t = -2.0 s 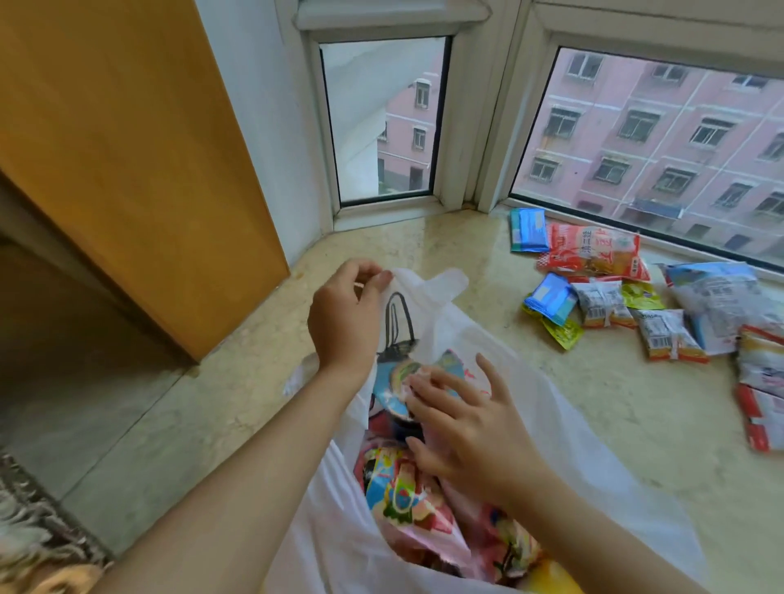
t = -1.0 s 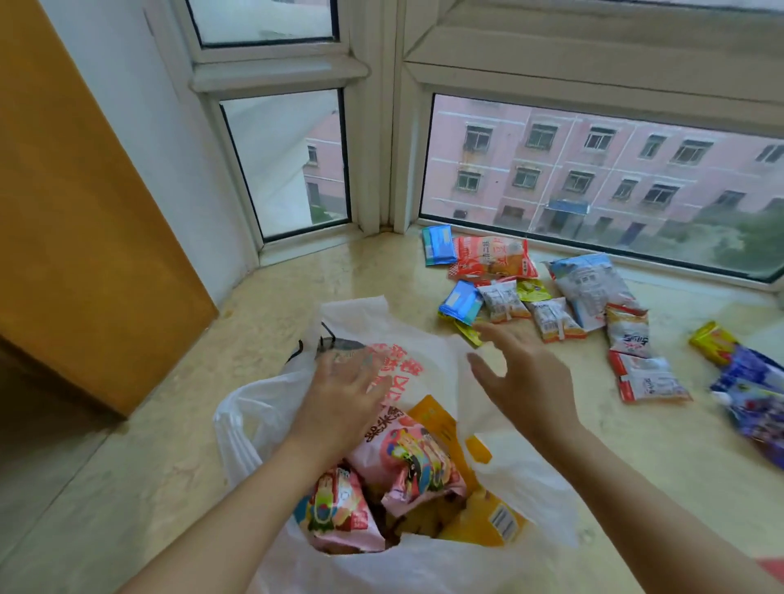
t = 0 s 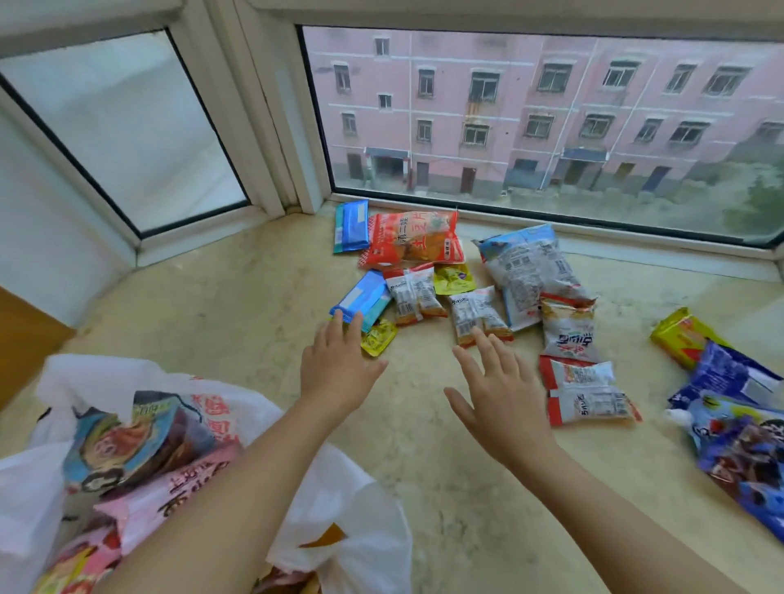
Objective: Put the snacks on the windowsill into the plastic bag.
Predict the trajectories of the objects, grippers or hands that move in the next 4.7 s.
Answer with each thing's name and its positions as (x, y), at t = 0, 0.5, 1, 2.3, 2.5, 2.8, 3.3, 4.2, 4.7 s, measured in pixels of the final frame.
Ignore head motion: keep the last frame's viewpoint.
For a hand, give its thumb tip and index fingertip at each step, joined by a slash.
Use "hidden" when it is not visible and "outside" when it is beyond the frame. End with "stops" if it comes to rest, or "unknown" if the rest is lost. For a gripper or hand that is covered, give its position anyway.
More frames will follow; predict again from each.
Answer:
bunch of flat blue and yellow snack packets: (365, 306) (378, 301) (357, 308) (373, 349) (371, 352) (368, 351) (339, 327) (109, 514) (180, 482)
pair of small white and red snack packets: (415, 295) (411, 289) (408, 291) (464, 309) (455, 316) (445, 324) (436, 345) (133, 555) (191, 475)
left hand: (386, 353)/(354, 306) (391, 307)/(363, 270) (370, 300)/(325, 275) (391, 345)/(368, 302) (388, 353)/(364, 321) (377, 354)/(368, 328) (350, 327)/(319, 287) (76, 506)/(66, 431) (167, 521)/(188, 472)
right hand: (451, 388)/(465, 363) (404, 327)/(413, 290) (389, 314)/(402, 287) (442, 329)/(488, 284) (434, 319)/(481, 284) (430, 339)/(450, 303) (420, 363)/(444, 322) (126, 581)/(186, 467) (172, 518)/(219, 457)

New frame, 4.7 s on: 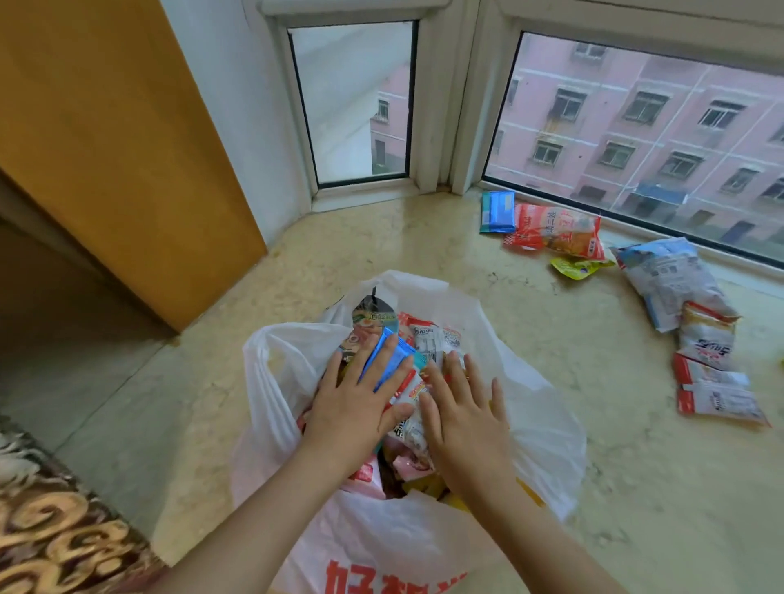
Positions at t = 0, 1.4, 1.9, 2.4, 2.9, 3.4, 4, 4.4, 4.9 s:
blue cocoa cookie packet: outside outside outside outside outside outside outside outside (680, 371)
left hand: (407, 394)/(395, 371) (580, 376)/(570, 366) outside outside outside outside outside outside (734, 357)/(700, 314)
right hand: (427, 388)/(431, 362) (723, 444)/(738, 414) outside outside outside outside outside outside outside

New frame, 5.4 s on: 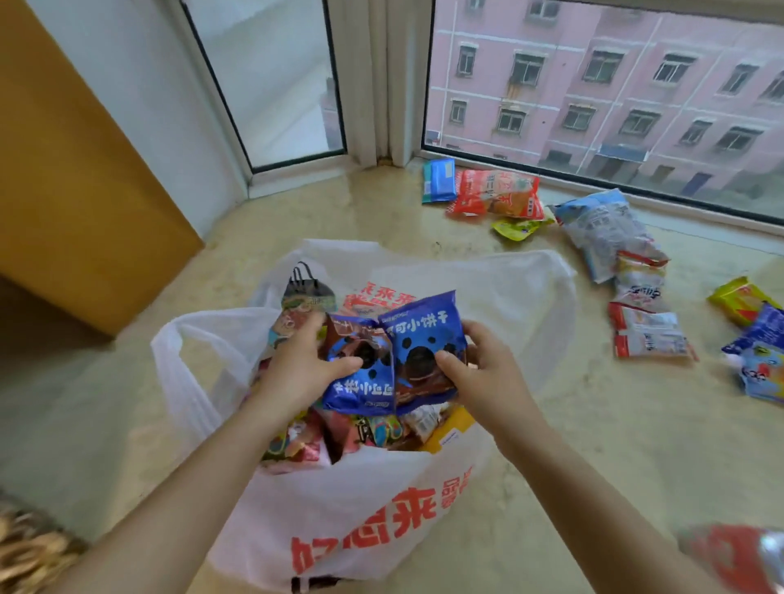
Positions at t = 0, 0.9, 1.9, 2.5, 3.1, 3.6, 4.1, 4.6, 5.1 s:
blue cocoa cookie packet: (359, 365) hidden (382, 386) stops
blue cocoa cookie packet: (425, 350) (439, 368) stops
red drink can: (737, 557) (737, 557) (756, 566) (738, 495) (730, 471) (726, 390) (426, 356) (431, 285) (435, 317)
small white snack packet with red ends: (652, 333) (652, 333) (652, 333) (661, 335) (657, 345) (548, 313) (365, 336) (376, 319) (391, 333)
left hand: (363, 360)/(329, 310) (454, 346)/(448, 305) (737, 474)/(727, 436) (659, 360)/(672, 306) (681, 355)/(681, 315) (575, 344)/(585, 280) (362, 365)/(350, 318) (365, 326)/(357, 290) (376, 354)/(364, 318)
right hand: (442, 351)/(438, 325) (473, 400)/(475, 358) outside/(748, 519) (743, 465)/(772, 434) (725, 463)/(759, 437) (711, 405)/(773, 340) (390, 375)/(411, 321) (405, 304)/(417, 266) (414, 331)/(428, 305)

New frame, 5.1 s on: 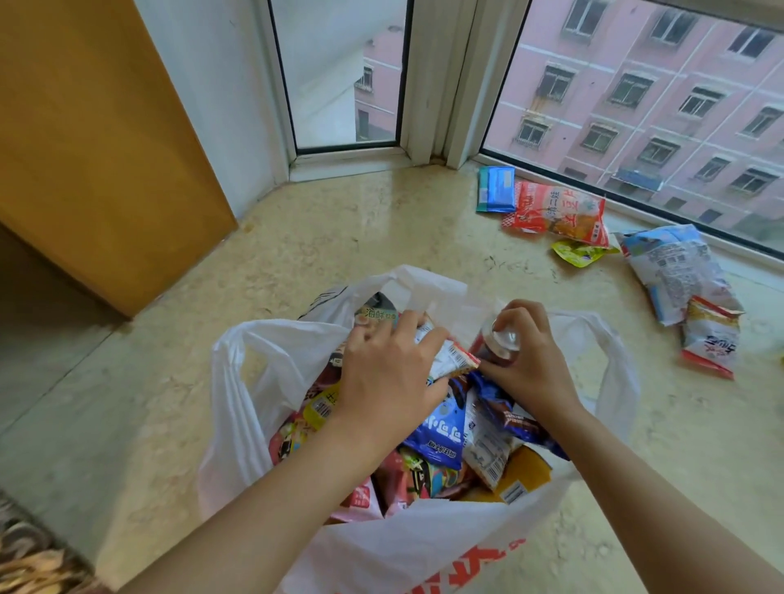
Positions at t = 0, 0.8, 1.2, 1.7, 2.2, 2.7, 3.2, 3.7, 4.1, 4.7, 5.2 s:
small white snack packet with red ends: (446, 355) (427, 373) (418, 381) (418, 381) (418, 381) (418, 381) (418, 381) (418, 381) (418, 381) hidden hidden
dark blue snack packet with barcode: outside outside outside outside outside outside outside (759, 379) (470, 357) (396, 435) (415, 411)
blue and yellow spouted drink pouch: outside outside outside outside outside outside outside outside (629, 412) (490, 423) (494, 402)
left hand: (440, 383)/(429, 340) (492, 398)/(473, 349) (679, 464)/(648, 392) outside outside outside outside (741, 385)/(763, 298) (450, 358)/(451, 272) (384, 422)/(385, 353) (498, 333)/(510, 309)
right hand: (476, 358)/(497, 332) (530, 409)/(522, 365) (705, 473)/(696, 424) outside outside outside outside outside (633, 425)/(662, 360) (497, 435)/(487, 400) (564, 430)/(556, 394)

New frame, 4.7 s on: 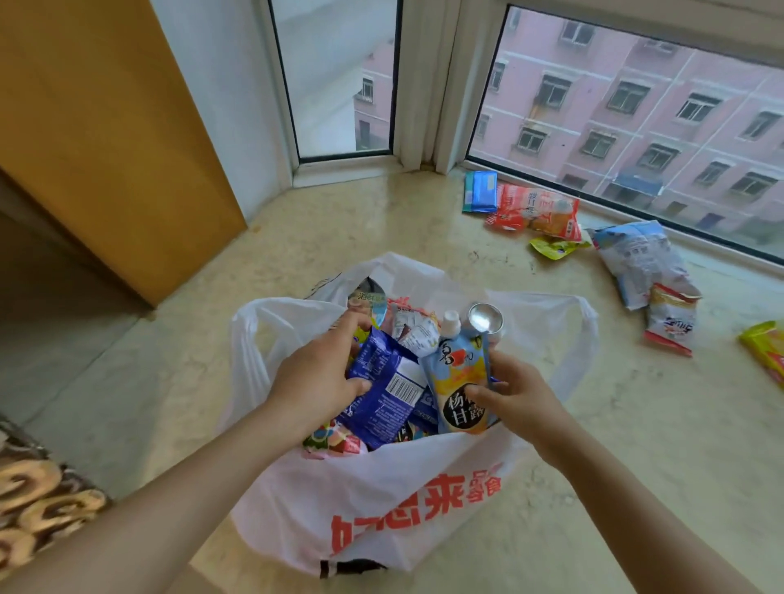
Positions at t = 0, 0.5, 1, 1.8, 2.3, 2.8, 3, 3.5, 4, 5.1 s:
small yellow snack sachet: (556, 247) (556, 247) (556, 247) (556, 247) (565, 246) (587, 289) (616, 294) (442, 321) (406, 415) (377, 445)
white, orange and red snack packet: (671, 318) (671, 318) (671, 318) (673, 319) (662, 316) (681, 347) (707, 347) (569, 326) (466, 390) (416, 431)
left hand: (373, 381)/(373, 323) (460, 299)/(471, 281) (662, 386)/(650, 361) (600, 265)/(593, 253) (564, 242)/(554, 228) (586, 291)/(577, 279) (612, 297)/(606, 279) (432, 327)/(456, 299) (398, 398)/(396, 381) (656, 392)/(639, 354)
right hand: (469, 392)/(459, 362) (519, 381)/(513, 353) (717, 429)/(710, 395) (677, 328)/(699, 308) (666, 305)/(686, 294) (696, 347)/(710, 333) (730, 349)/(745, 327) (603, 333)/(614, 292) (482, 374)/(484, 352) (703, 412)/(695, 372)

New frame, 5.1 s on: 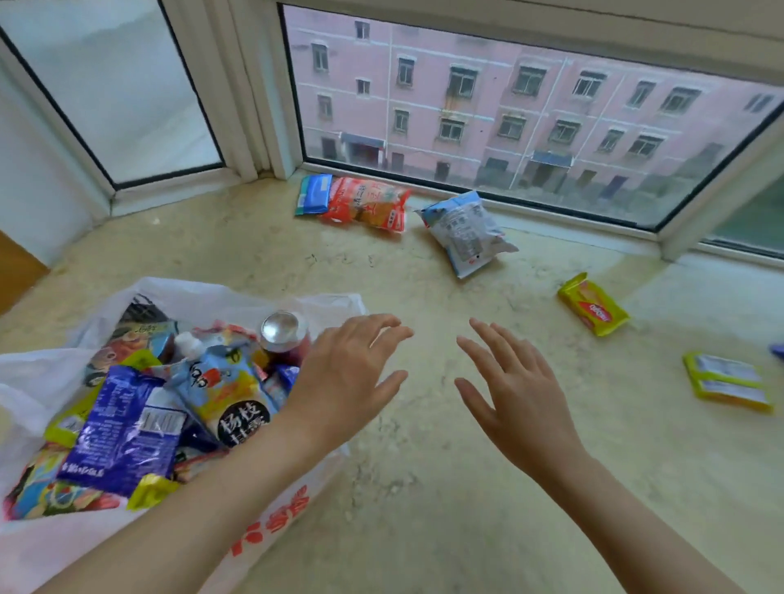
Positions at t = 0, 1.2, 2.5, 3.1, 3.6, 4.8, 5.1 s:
yellow Nabati wafer packet: (593, 304) (609, 303) (629, 377) (629, 382) (504, 354) (151, 378) (176, 378)
yellow wafer packet with white label: (726, 381) (737, 382) (691, 419) (696, 416) (581, 378) (233, 398) (243, 415)
left hand: (403, 372)/(402, 336) (648, 368)/(628, 322) (640, 394)/(631, 374) (630, 394)/(622, 349) (500, 372)/(498, 323) (148, 396)/(138, 333) (176, 402)/(177, 343)
right hand: (462, 380)/(463, 342) (696, 409)/(708, 383) (691, 438)/(694, 414) (715, 448)/(712, 396) (602, 415)/(600, 356) (257, 395)/(226, 359) (262, 425)/(232, 388)

